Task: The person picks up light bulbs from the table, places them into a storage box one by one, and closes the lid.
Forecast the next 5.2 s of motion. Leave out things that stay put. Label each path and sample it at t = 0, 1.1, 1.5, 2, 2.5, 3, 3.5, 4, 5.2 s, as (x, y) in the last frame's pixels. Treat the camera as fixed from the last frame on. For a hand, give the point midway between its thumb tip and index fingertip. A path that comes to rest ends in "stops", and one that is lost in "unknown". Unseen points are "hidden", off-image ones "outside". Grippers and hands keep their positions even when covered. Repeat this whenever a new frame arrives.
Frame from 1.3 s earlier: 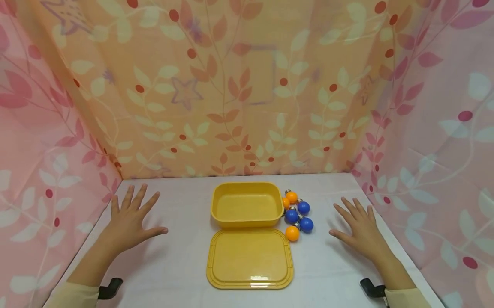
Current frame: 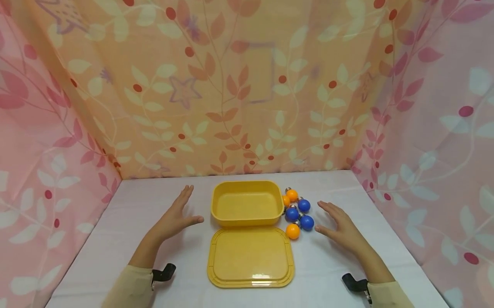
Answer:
blue light bulb: (306, 222) (306, 222) (306, 222) (307, 223) (307, 224) (308, 212) (290, 196) (266, 184) (231, 192)
left hand: (196, 203) (216, 210) stops
right hand: (315, 217) (312, 221) (308, 222) (306, 223) (308, 225) (309, 213) (290, 197) (266, 185) (231, 192)

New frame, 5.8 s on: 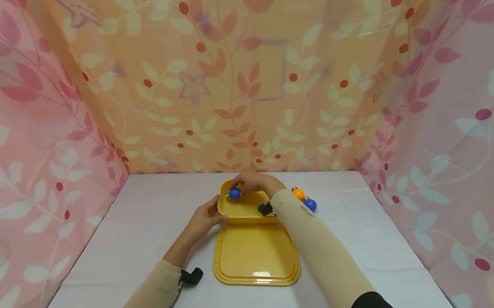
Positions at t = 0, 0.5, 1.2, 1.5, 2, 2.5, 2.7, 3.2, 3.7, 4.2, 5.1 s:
blue light bulb: (310, 205) (310, 205) (310, 205) (310, 205) (310, 205) (310, 205) (310, 205) (310, 205) (311, 206) (312, 205) (315, 195)
right hand: (233, 194) (233, 193) (251, 185) (261, 186) (286, 191) (298, 198) (302, 198) (308, 202) (309, 206) (311, 206) (314, 196)

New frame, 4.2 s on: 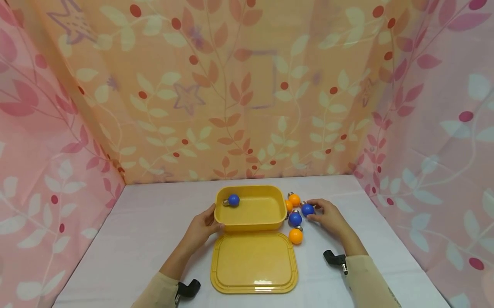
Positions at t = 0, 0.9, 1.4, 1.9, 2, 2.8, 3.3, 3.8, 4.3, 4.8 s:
blue light bulb: (307, 210) (309, 199) (307, 197) (297, 197) (295, 196) (272, 186) (258, 187) (243, 193) (234, 199) (230, 206)
right hand: (307, 210) (310, 200) (307, 198) (297, 198) (295, 197) (272, 187) (257, 187) (242, 193) (234, 201) (229, 207)

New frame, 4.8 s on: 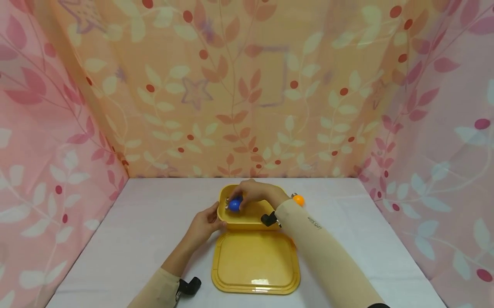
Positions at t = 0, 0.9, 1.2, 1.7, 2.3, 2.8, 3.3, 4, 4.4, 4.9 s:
blue light bulb: (234, 204) (232, 215) stops
orange light bulb: (298, 200) (298, 200) (298, 200) (298, 200) (298, 200) (298, 200) (298, 200) (299, 200) (302, 198) (304, 190)
right hand: (233, 206) (229, 205) (236, 200) (257, 201) (289, 202) (300, 199) (303, 199) (299, 201) (302, 199) (304, 191)

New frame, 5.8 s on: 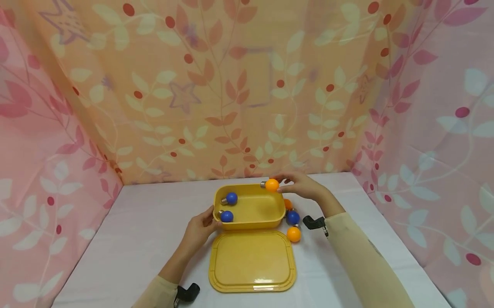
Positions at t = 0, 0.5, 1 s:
orange light bulb: (272, 185) (251, 187) (237, 196)
right hand: (272, 186) (251, 187) (237, 196)

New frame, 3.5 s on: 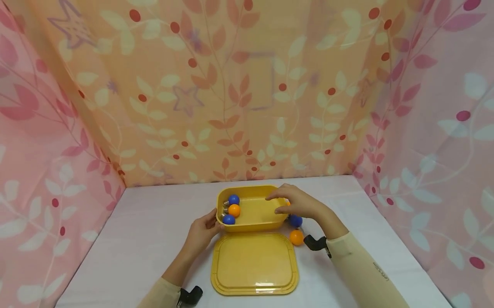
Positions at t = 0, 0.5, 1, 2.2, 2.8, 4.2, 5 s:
orange light bulb: (296, 238) (296, 238) (296, 238) (298, 234) (281, 205) (246, 192) (245, 196)
right hand: (270, 207) (288, 221) (298, 233) (297, 235) (279, 206) (245, 192) (243, 195)

